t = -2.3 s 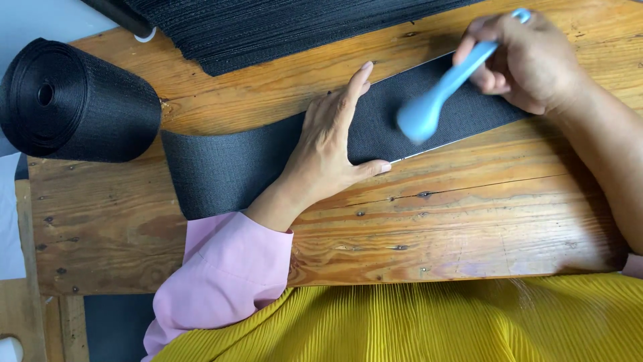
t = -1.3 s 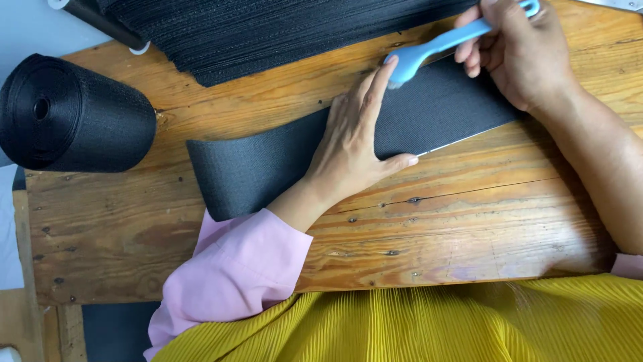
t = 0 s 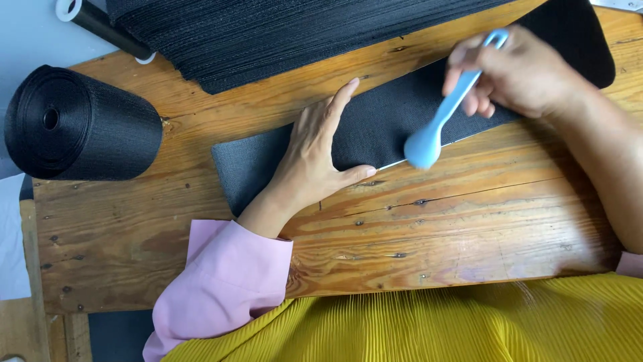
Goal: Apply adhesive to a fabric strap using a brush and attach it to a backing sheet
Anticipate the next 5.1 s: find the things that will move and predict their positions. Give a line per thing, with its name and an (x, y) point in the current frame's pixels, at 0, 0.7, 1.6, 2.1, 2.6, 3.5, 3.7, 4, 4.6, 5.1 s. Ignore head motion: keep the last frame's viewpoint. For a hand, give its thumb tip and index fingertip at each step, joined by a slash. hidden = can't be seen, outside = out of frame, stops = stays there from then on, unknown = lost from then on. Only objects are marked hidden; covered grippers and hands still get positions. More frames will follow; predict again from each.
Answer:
light blue brush: (452, 101) (447, 48) (434, 48) (439, 56) (429, 78) (441, 70) (428, 80) (411, 97) (410, 103) (415, 91)
black fabric strap: (402, 117) (414, 121) (415, 120) (415, 121) (425, 119) (454, 107) (453, 114) (456, 121) stops
left hand: (372, 172)/(354, 85) (382, 173)/(363, 86) (383, 172)/(364, 87) (385, 173)/(364, 85) (387, 174)/(366, 85) (344, 174)/(329, 86) (345, 175)/(330, 87) (351, 177)/(332, 85) (359, 181)/(342, 89) (367, 181)/(350, 91)
right hand: (458, 48)/(450, 77) (475, 8)/(453, 41) (459, 16)/(438, 43) (463, 18)/(444, 47) (444, 37)/(429, 66) (460, 34)/(443, 58) (446, 37)/(432, 64) (432, 58)/(421, 77) (424, 61)/(411, 86) (434, 53)/(418, 77)

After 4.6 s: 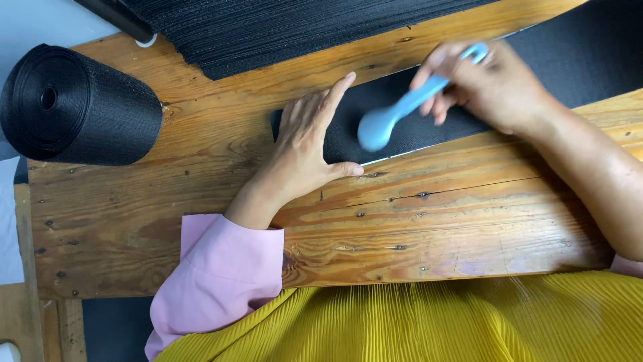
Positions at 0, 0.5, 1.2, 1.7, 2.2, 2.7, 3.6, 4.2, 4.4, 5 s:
light blue brush: (416, 98) (422, 85) (426, 70) (413, 97) (423, 62) (434, 53) (401, 78) (380, 141) (378, 94) (373, 131)
black fabric strap: (462, 121) (465, 118) (466, 118) (463, 128) (456, 110) (470, 103) (457, 125) (499, 100) (505, 93) (492, 93)
left hand: (362, 175)/(349, 81) (369, 175)/(356, 83) (374, 174)/(358, 80) (376, 176)/(360, 80) (377, 175)/(364, 80) (330, 183)/(334, 85) (331, 182)/(334, 89) (335, 180)/(330, 81) (334, 183)/(329, 79) (338, 185)/(323, 71)
right hand: (432, 55)/(417, 80) (442, 46)/(425, 71) (452, 35)/(430, 62) (429, 63)/(415, 86) (451, 25)/(432, 50) (464, 12)/(442, 37) (429, 55)/(407, 73) (395, 104)/(376, 127) (398, 75)/(372, 89) (382, 97)/(366, 123)

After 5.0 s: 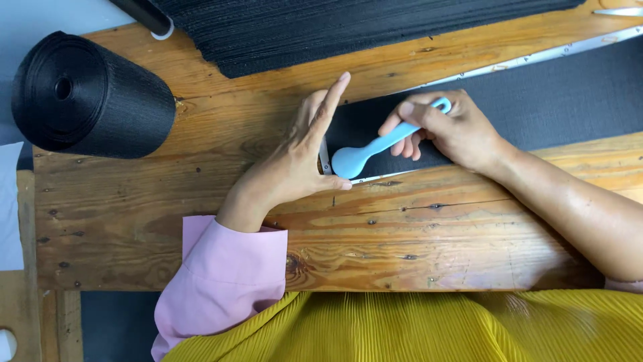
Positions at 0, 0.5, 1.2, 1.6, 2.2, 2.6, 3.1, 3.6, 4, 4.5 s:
light blue brush: (388, 140) (390, 139) (383, 128) (380, 147) (412, 132) (433, 122) (435, 94) (434, 95) (434, 94) (435, 82)
black fabric strap: (512, 111) (517, 112) (513, 113) (511, 117) (520, 115) (537, 111) (542, 110) (544, 109) (542, 108) (469, 129)
left hand: (348, 192)/(343, 78) (350, 189)/(342, 82) (349, 189)/(349, 86) (349, 193)/(355, 90) (349, 192)/(353, 92) stops
right hand: (400, 107)/(381, 131) (405, 101)/(385, 127) (404, 105)/(381, 120) (398, 112)/(377, 134) (428, 86)/(406, 114) (447, 75)/(427, 104) (459, 52)/(436, 80) (458, 54)/(435, 82) (459, 50)/(434, 81) (465, 43)/(437, 74)

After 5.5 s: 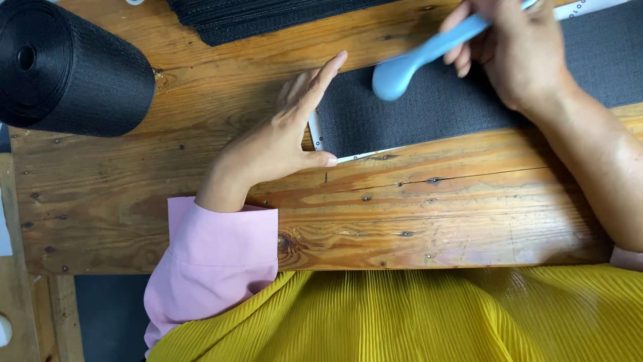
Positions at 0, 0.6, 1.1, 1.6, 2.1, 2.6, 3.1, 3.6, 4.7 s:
light blue brush: (442, 44) (427, 63) (428, 62) (435, 44) (428, 47) (435, 40) (443, 25) (446, 59) (450, 28)
black fabric strap: (480, 90) (470, 104) (472, 102) (462, 101) (461, 107) (462, 103) (475, 86) (471, 96) (441, 70)
left hand: (332, 164)/(340, 56) (321, 162)/(341, 68) (326, 110)/(335, 98) (338, 96)/(329, 105) (350, 107)/(333, 117) (331, 100)/(342, 100) (311, 105)/(331, 87) (310, 101)/(319, 43) (269, 89)/(297, 56)
right hand: outside/(445, 33) (452, 14)/(426, 50) (453, 16)/(427, 49) outside/(432, 32) outside/(430, 30) outside/(440, 24) outside/(452, 19) (474, 9)/(447, 41) outside/(454, 18)

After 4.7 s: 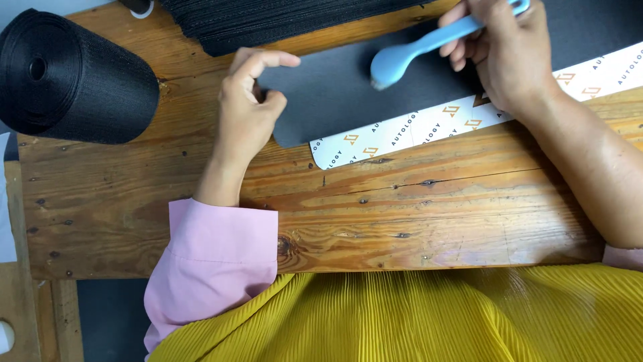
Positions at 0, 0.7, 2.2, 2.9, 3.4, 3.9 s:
light blue brush: (442, 37) (436, 39) (446, 32) (460, 53) (450, 54) (422, 63)
black fabric strap: (434, 76) (437, 76) (425, 74) (397, 72) (391, 73) (369, 122)
left hand: (269, 97)/(296, 65) (326, 133)/(320, 79) (355, 137)/(340, 81) (377, 148)/(360, 79) (377, 146)/(354, 83) (381, 147)/(361, 75)
right hand: outside/(446, 28) outside/(438, 28) outside/(455, 14) outside/(471, 26) outside/(452, 34) (450, 9)/(427, 44)

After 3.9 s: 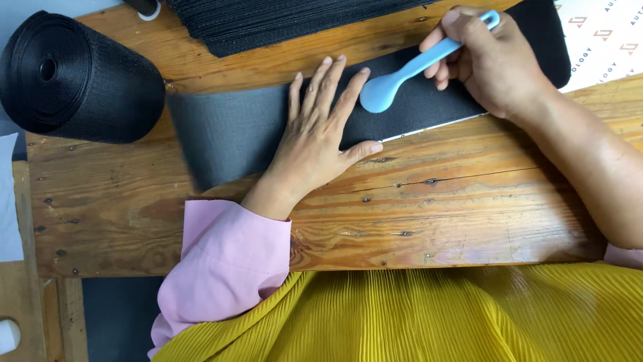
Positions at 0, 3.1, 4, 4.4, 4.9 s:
light blue brush: (424, 61) outside (501, 8) (444, 40) outside
black fabric strap: (372, 121) (317, 116) (310, 118) (302, 121) (324, 114)
white printed backing sheet: (593, 50) (593, 50) (593, 50) (467, 117) (496, 108)
left hand: (384, 145)/(363, 73) (373, 144)/(371, 88) (366, 153)/(370, 98) (379, 153)/(380, 93) (370, 151)/(377, 101)
right hand: (451, 8)/(429, 42) outside/(641, 22) (486, 62)/(464, 41) (449, 92)/(434, 59) (483, 68)/(489, 21)

